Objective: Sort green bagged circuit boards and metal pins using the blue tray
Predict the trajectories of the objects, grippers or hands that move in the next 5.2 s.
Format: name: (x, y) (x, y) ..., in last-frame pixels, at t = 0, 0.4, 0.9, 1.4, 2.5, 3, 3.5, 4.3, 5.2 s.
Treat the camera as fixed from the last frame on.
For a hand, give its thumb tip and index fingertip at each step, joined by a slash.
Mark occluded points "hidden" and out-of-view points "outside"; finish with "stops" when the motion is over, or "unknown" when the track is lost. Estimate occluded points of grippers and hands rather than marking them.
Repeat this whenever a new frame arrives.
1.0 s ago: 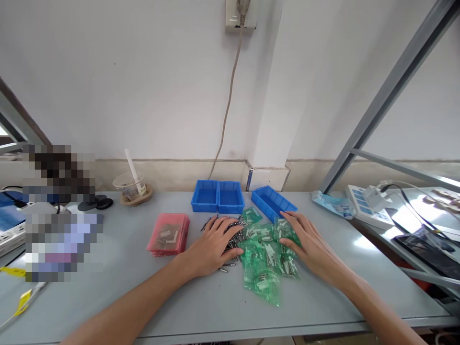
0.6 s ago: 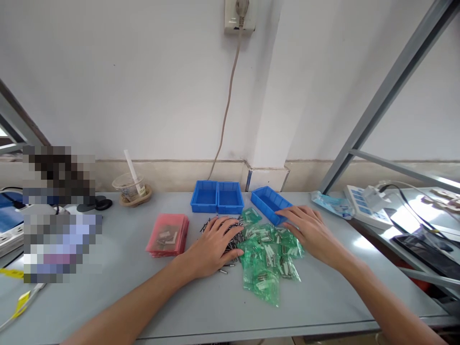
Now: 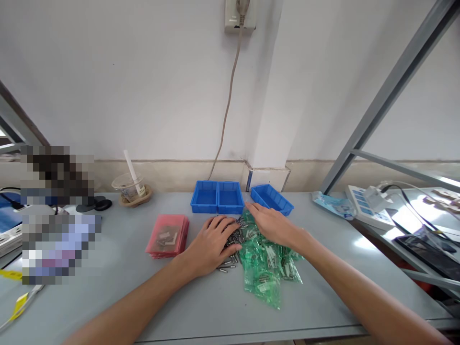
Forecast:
small blue tray: (271, 200) (271, 200) (265, 200) (257, 197) (264, 196) stops
pink bagged circuit board: (167, 235) (167, 235) (167, 235) (167, 235) (167, 235) (167, 235) (167, 235) (166, 232) (231, 211)
left hand: (241, 246)/(243, 227) (235, 233)/(236, 219) (221, 215)/(223, 203) (222, 214)/(228, 204) (205, 252)/(204, 223) (234, 273)/(235, 236) (191, 224)/(185, 202) (172, 213)/(165, 215) (204, 202)/(217, 192)
right hand: (259, 216)/(244, 204) (262, 214)/(249, 211) (262, 210)/(257, 202) (248, 206)/(245, 192) (254, 270)/(245, 228) (267, 258)/(256, 228) (245, 212)/(240, 205) (241, 198)/(239, 203) (232, 210)/(239, 208)

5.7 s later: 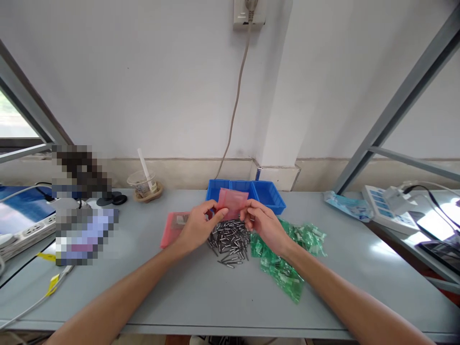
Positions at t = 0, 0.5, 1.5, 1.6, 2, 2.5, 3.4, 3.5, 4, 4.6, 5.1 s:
pink bagged circuit board: (232, 204) (234, 213) (240, 202) (242, 201) (228, 200) (248, 194) (242, 191) (234, 197) (226, 205) (224, 212) (226, 212)
left hand: (226, 209)/(221, 216) (226, 210)/(224, 221) (203, 205)/(196, 210) (212, 200)/(211, 198) (222, 201)/(221, 203) (221, 207)/(227, 203) (218, 204)/(222, 197) (220, 204)/(222, 197) (219, 206)/(217, 212) (220, 207)/(219, 215) (222, 210)/(221, 214)
right hand: (246, 206)/(242, 212) (244, 204)/(246, 205) (248, 202)/(249, 206) (248, 200)/(249, 206) (235, 199)/(241, 205) (254, 194)/(259, 200) (248, 189)/(254, 195) (241, 195)/(246, 199) (234, 204)/(235, 207) (236, 209)/(238, 215) (238, 208)/(243, 208)

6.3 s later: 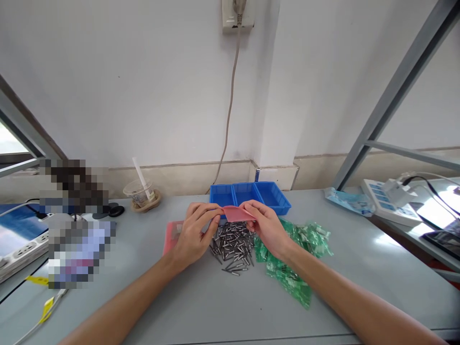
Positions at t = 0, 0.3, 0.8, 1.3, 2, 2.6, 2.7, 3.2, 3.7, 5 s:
pink bagged circuit board: (235, 213) (231, 214) (226, 211) (235, 215) (235, 214) (232, 216) (228, 212) (234, 213) (235, 212) (224, 197)
left hand: (216, 218)/(225, 214) (216, 218)/(227, 208) (220, 216)/(221, 214) (220, 217)/(227, 219) (223, 226)/(230, 213) (221, 222)/(226, 215) (220, 217)/(224, 216) (217, 216)/(229, 205) (225, 217)/(224, 218) (217, 205)/(220, 198)
right hand: (246, 204)/(241, 211) (244, 206)/(245, 214) (245, 209)/(240, 212) (242, 208)/(244, 208) (244, 209)/(248, 205) (242, 208)/(241, 214) (243, 209)/(239, 213) (242, 210)/(246, 205) (242, 212)/(241, 214) (245, 210)/(240, 202)

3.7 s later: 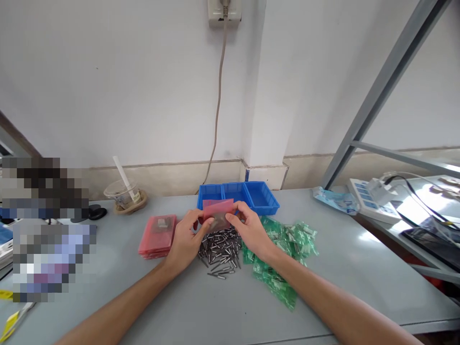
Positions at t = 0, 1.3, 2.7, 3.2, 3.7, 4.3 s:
pink bagged circuit board: (218, 214) (211, 198) (209, 203) stops
pink bagged circuit board: (158, 234) (158, 234) (158, 234) (160, 231) (206, 244) (213, 222)
left hand: (212, 218)/(211, 219) (205, 206)/(209, 199) (178, 209)/(170, 203) (168, 210)/(161, 212) (210, 212)/(206, 211) (211, 221)/(209, 228)
right hand: (228, 213)/(228, 216) (232, 211)/(227, 203) (230, 214)/(225, 207) (230, 214)/(225, 208) (220, 234)/(212, 225) (227, 212)/(227, 218)

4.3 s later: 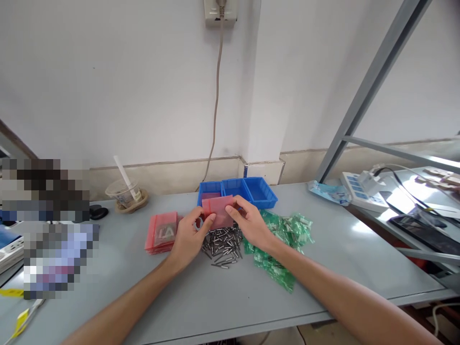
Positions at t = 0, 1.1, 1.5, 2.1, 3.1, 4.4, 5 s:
left hand: (214, 215)/(212, 222) (202, 215)/(215, 207) (204, 214)/(211, 205) (204, 209)/(204, 203) (208, 216)/(217, 210) (205, 214)/(213, 202) (210, 213)/(209, 223)
right hand: (229, 205)/(228, 212) (232, 205)/(230, 211) (228, 205)/(231, 215) (230, 205)/(220, 205) (233, 200)/(232, 206) (230, 205)/(234, 200) (229, 205)/(230, 210)

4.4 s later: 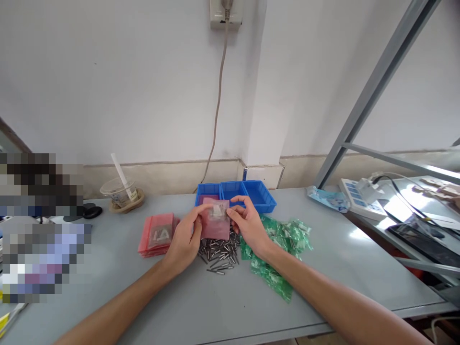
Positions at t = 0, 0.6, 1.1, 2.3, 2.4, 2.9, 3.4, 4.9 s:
pink bagged circuit board: (216, 218) (215, 212) (218, 210) (212, 213) (212, 213) (214, 211) (218, 213) (210, 197)
left hand: (201, 216)/(210, 204) (207, 216)/(205, 226) (209, 220)/(213, 230) (205, 213)/(206, 215) (206, 213)/(207, 217) (201, 215)/(208, 206) (209, 215)/(204, 199) (209, 199)/(209, 202)
right hand: (227, 208)/(232, 203) (226, 208)/(228, 213) (230, 206)/(232, 205) (230, 206)/(227, 215) (230, 206)/(223, 215) (227, 213)/(224, 207) (227, 206)/(229, 212) (235, 202)/(234, 200)

